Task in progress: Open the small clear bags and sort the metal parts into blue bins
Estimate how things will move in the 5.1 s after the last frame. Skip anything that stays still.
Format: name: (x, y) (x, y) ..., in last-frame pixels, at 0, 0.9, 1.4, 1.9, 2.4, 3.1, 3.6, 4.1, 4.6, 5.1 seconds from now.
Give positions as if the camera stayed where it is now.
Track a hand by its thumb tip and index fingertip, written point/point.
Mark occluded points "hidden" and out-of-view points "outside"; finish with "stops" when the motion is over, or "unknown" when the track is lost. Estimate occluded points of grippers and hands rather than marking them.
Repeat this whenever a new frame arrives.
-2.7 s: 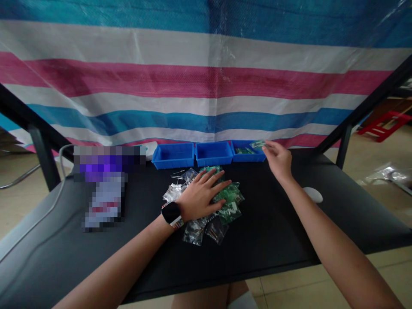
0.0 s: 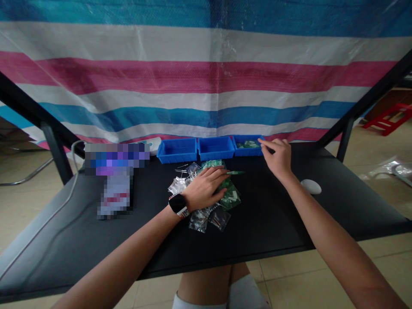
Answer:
small bag of green parts: hidden hidden (227, 178) (231, 169) (229, 167) (235, 167) (246, 143) stops
small bag of green parts: (231, 200) (231, 200) (231, 200) (231, 200) (231, 200) (231, 200) (231, 200) (231, 199) (226, 178) (224, 177)
left hand: (226, 189)/(232, 177) (225, 189)/(233, 179) (224, 187)/(227, 176) (224, 186)/(234, 172) (222, 185)/(232, 166) (220, 186)/(235, 167) (221, 186)/(231, 165) (221, 186)/(229, 181) (225, 186)/(228, 180) (225, 184)/(220, 187)
right hand: (264, 144)/(259, 142) (257, 147)/(255, 138) (232, 178)/(232, 183) (235, 164)/(237, 167) (232, 169)/(234, 167) (237, 167)/(238, 167) (251, 152)/(251, 146) (233, 195)/(237, 194) (232, 174)/(234, 175) (226, 182)/(228, 181)

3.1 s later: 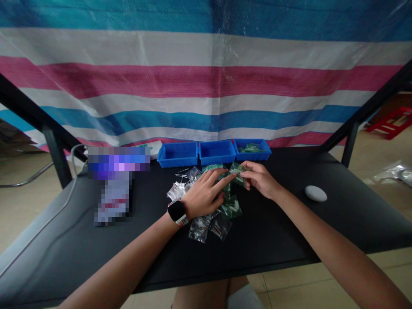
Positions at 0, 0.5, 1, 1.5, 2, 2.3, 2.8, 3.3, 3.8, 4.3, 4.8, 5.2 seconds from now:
small bag of green parts: (237, 173) (249, 148) (249, 148) (249, 148) (249, 148) (249, 148) (249, 148) hidden hidden hidden hidden hidden
small bag of green parts: (232, 209) (232, 209) (233, 207) (228, 185) (225, 184) (224, 185) (223, 183) (246, 156) (248, 148) stops
left hand: (221, 193)/(237, 172) (223, 192)/(233, 170) (223, 192)/(230, 187) (226, 193)/(230, 186) (226, 190)/(222, 194) (226, 189)/(220, 194) (225, 189)/(219, 192) (223, 193)/(226, 193) (222, 193)/(226, 194) (212, 184)/(221, 174) (217, 190)/(225, 182) (215, 184)/(224, 183)
right hand: (239, 173)/(240, 172) (253, 157)/(253, 151) (235, 202)/(239, 200) (234, 180)/(236, 180) (227, 189)/(230, 188) (227, 191)/(228, 188) (227, 188)/(228, 185) (248, 161)/(258, 163) (253, 158)/(253, 150) (232, 191)/(225, 190) (232, 198)/(224, 191) (228, 193)/(225, 191)

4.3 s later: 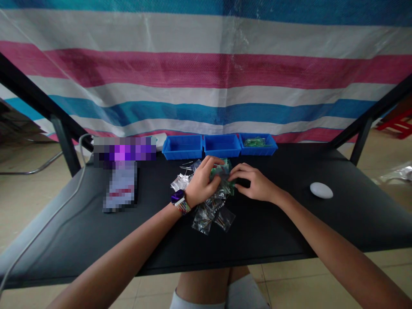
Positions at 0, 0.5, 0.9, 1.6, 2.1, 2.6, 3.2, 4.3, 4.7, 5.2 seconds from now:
small bag of green parts: hidden hidden (227, 176) (236, 171) (232, 174) (260, 152) (256, 141) stops
small clear bag of metal parts: (220, 172) (222, 176) (222, 176) (222, 176) hidden hidden hidden (177, 144) (177, 140) (187, 144)
left hand: (216, 177)/(226, 167) (221, 183)/(229, 175) (219, 177)/(228, 176) (227, 181)/(229, 175) (226, 175)/(223, 175) (225, 186)/(232, 174) (226, 175)/(229, 175) (183, 141)/(177, 145) (175, 140)/(170, 136) (182, 152)/(182, 148)
right hand: (236, 184)/(229, 183) (236, 191)/(228, 184) (232, 186)/(229, 184) (241, 164)/(240, 169) (236, 177)/(236, 173) (263, 151)/(269, 153) (250, 159)/(248, 157) (233, 179)/(230, 175) (235, 180)/(231, 177) (235, 194)/(235, 175)

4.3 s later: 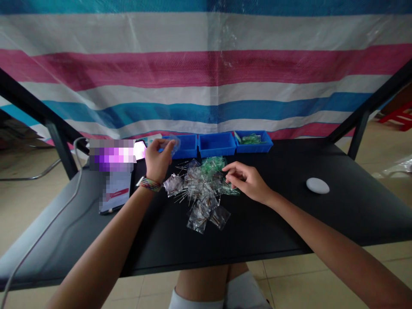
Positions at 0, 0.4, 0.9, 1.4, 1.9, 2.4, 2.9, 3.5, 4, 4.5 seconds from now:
small bag of green parts: (231, 188) (231, 188) (231, 183) (236, 163) (256, 143) (267, 136) (266, 134) (263, 137) (262, 137) (253, 139)
small clear bag of metal parts: (169, 144) (170, 141) (180, 145) stops
left hand: (176, 141)/(171, 145) (168, 141)/(164, 137) (176, 152)/(176, 149) (211, 173)/(213, 171) (213, 176)/(217, 174) (213, 178)/(217, 175) (213, 178)/(221, 175) (210, 178)/(226, 178) (212, 177)/(225, 176) (212, 179)/(217, 177)
right hand: (227, 178)/(224, 173) (229, 178)/(224, 176) (231, 192)/(231, 173) (236, 168)/(233, 157) (254, 148)/(263, 140) (273, 140)/(274, 129) (275, 137)/(276, 132) (271, 140)/(272, 140) (269, 140)/(270, 137) (268, 140)/(267, 137)

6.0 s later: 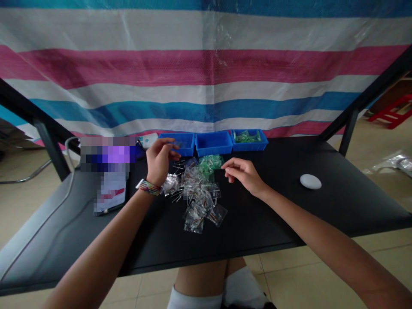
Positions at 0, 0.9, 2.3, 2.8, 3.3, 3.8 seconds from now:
left hand: (173, 146)/(174, 142) (175, 144)/(171, 145) (170, 140)/(161, 143) (201, 167)/(203, 165) (207, 172)/(207, 171) (212, 168)/(208, 162)
right hand: (225, 170)/(223, 170) (223, 175)/(221, 176) (224, 174)/(217, 170) (221, 176)/(212, 168) (225, 165)/(225, 164) (220, 169)/(223, 162)

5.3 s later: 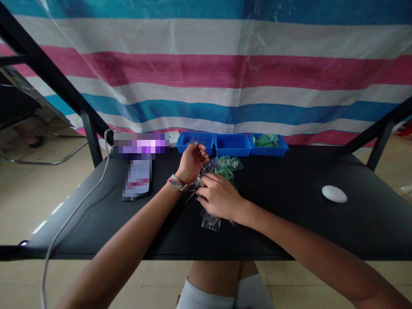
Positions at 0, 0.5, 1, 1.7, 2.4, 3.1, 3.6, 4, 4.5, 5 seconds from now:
thin metal pin: (191, 197) (190, 199) (208, 170) (222, 154) (234, 142) stops
small clear bag of metal parts: hidden hidden hidden (208, 162) (196, 141) (197, 142) (197, 142) (197, 142) hidden hidden
small bag of green parts: hidden hidden hidden (223, 167) (222, 165) (224, 164) (248, 151) (267, 140) stops
small clear bag of metal parts: hidden hidden hidden hidden hidden hidden (213, 165) (211, 164) (206, 150) (202, 143)
left hand: (200, 142)/(202, 149) (195, 144)/(195, 148) (195, 143)/(196, 147) (213, 165)/(213, 161) (195, 141)/(190, 141) (217, 166)/(223, 163) (217, 166)/(218, 168) (215, 165)/(215, 166) (203, 146)/(199, 143) (192, 139)/(188, 141)
right hand: (199, 198)/(200, 197) (196, 197)/(195, 198) (214, 171)/(212, 174) (227, 162)/(227, 166) (224, 168)/(222, 168) (224, 167)/(226, 170) unknown

